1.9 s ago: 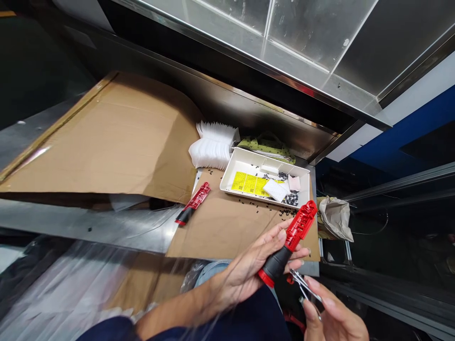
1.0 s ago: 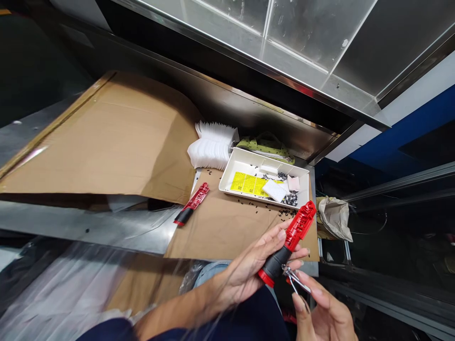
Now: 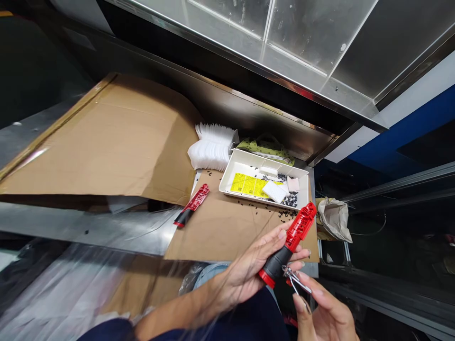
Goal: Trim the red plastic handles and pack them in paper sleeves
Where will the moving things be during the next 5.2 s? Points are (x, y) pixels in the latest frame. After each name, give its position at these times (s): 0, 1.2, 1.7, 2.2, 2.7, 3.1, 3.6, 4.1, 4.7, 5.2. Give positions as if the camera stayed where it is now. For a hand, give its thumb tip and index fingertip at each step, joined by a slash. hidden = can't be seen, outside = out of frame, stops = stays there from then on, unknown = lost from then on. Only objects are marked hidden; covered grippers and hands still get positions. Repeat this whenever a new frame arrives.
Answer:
red plastic handle with black grip: (288, 245) (238, 243) (244, 237) (240, 234) (245, 238) (244, 236) (246, 239) (245, 237) (246, 234) (250, 229)
small metal clippers: (296, 283) (287, 243) (266, 239) stops
white sponge pad: (274, 191) (274, 191) (269, 186) (251, 209) (245, 227) (248, 214) (242, 234) (251, 220) (251, 219) (286, 195)
left hand: (287, 233)/(295, 224) (241, 236)/(246, 236) (243, 230)/(249, 231) (241, 229)/(242, 236) (242, 228)/(244, 240) (241, 229)/(243, 239) (237, 225)/(245, 241) (235, 224)/(246, 240) (237, 224)/(245, 239) (225, 216)/(254, 229)
right hand: (295, 294)/(305, 295) (285, 243)/(285, 237) (273, 196)/(273, 189) (263, 222)/(261, 208) (253, 237)/(251, 224) (253, 233)/(250, 221) (251, 236)/(246, 225) (256, 236)/(251, 224) (257, 229)/(254, 219) (290, 201)/(291, 190)

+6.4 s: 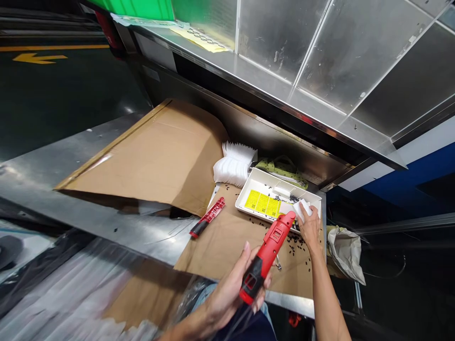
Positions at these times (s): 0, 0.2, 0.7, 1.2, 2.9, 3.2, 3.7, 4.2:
red plastic handle with black grip: (267, 256) (270, 255) (273, 257) (276, 259) (276, 253) (262, 241) (251, 222) (269, 238)
white sponge pad: (302, 210) (303, 210) (303, 213) (300, 215) (317, 224) (308, 212) (266, 192) (266, 192)
white sponge pad: (287, 207) (287, 207) (287, 207) (287, 207) (287, 207) (287, 207) (286, 205) (305, 214)
right hand: (299, 215)/(300, 204) (299, 218)/(299, 208) (299, 222)/(300, 211) (299, 218)/(301, 210) (313, 226)/(318, 216) (307, 214)/(311, 208) (290, 213)/(287, 206) (299, 237)/(296, 218)

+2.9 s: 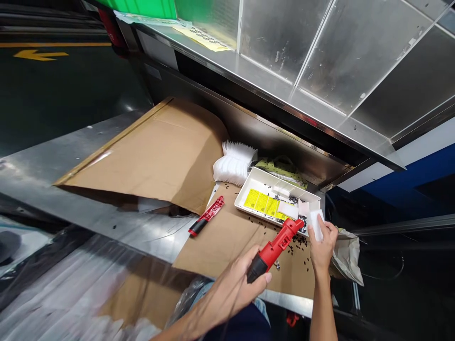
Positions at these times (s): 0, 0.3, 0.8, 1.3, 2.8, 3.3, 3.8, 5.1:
red plastic handle with black grip: (274, 251) (260, 240) (249, 220) (267, 237) (246, 252) (246, 251) (247, 251) (242, 252)
white sponge pad: (316, 224) (307, 212) (265, 191) stops
white sponge pad: (288, 209) (288, 209) (285, 205) (302, 215) (254, 242) (253, 239) (254, 244) (257, 235)
left hand: (270, 276)/(266, 267) (261, 252)/(260, 245) (248, 215)/(250, 237) (260, 229)/(270, 230) (249, 256)/(250, 252) (250, 254)/(250, 249) (250, 255)/(248, 247) (239, 250)/(244, 254)
right hand: (311, 225)/(317, 215) (305, 214)/(309, 208) (289, 212)/(286, 205) (297, 236)/(295, 217) (255, 250)/(250, 242) (257, 248)/(251, 241) (258, 245)/(253, 239) (257, 244)/(253, 236)

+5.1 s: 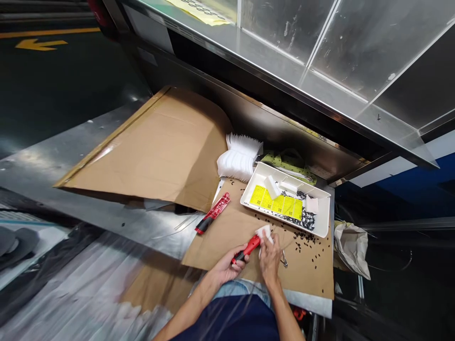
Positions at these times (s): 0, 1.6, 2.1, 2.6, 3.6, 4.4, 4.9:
red plastic handle with black grip: (250, 248) (252, 248) (252, 245) (252, 242) (253, 243) (249, 246) (249, 236)
white sponge pad: (264, 233) (253, 251) (259, 242) (267, 229) (273, 227) (267, 236) (267, 222)
right hand: (265, 241)/(260, 232) (257, 255)/(251, 244) (264, 243)/(260, 233) (263, 243)/(257, 234) (274, 236)/(270, 228) (270, 239)/(264, 230) (269, 231)/(264, 225)

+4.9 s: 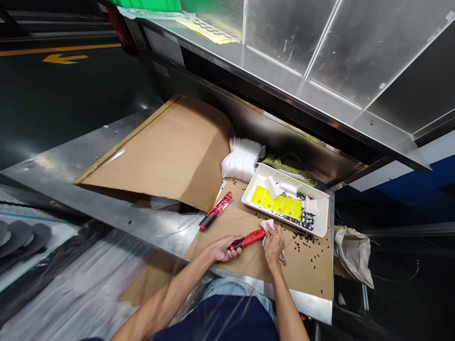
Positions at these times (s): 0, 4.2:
red plastic handle with black grip: (249, 239) (282, 258)
white sponge pad: (267, 225) (298, 211)
left hand: (240, 236)/(242, 249) (270, 309)/(273, 251)
right hand: (268, 234)/(263, 228) (320, 214)/(308, 201)

